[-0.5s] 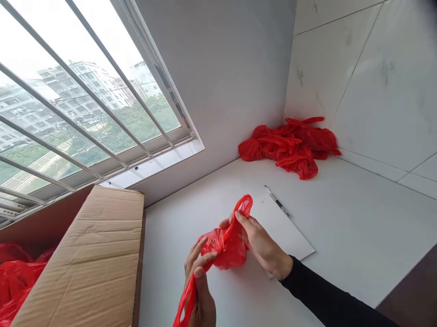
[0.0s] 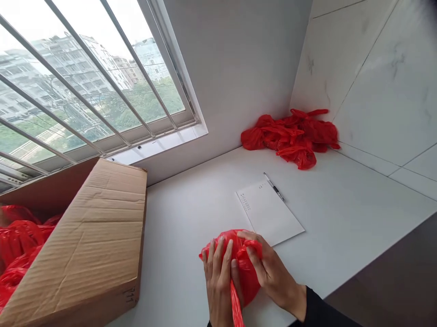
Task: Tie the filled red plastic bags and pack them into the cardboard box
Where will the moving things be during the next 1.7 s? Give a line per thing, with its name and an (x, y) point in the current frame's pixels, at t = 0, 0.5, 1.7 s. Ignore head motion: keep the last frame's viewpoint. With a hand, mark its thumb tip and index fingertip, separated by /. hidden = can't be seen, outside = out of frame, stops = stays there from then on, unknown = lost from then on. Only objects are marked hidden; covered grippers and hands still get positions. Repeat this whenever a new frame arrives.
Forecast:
right hand: (249, 251)/(237, 235) (246, 267)/(237, 240) (247, 267)/(237, 240)

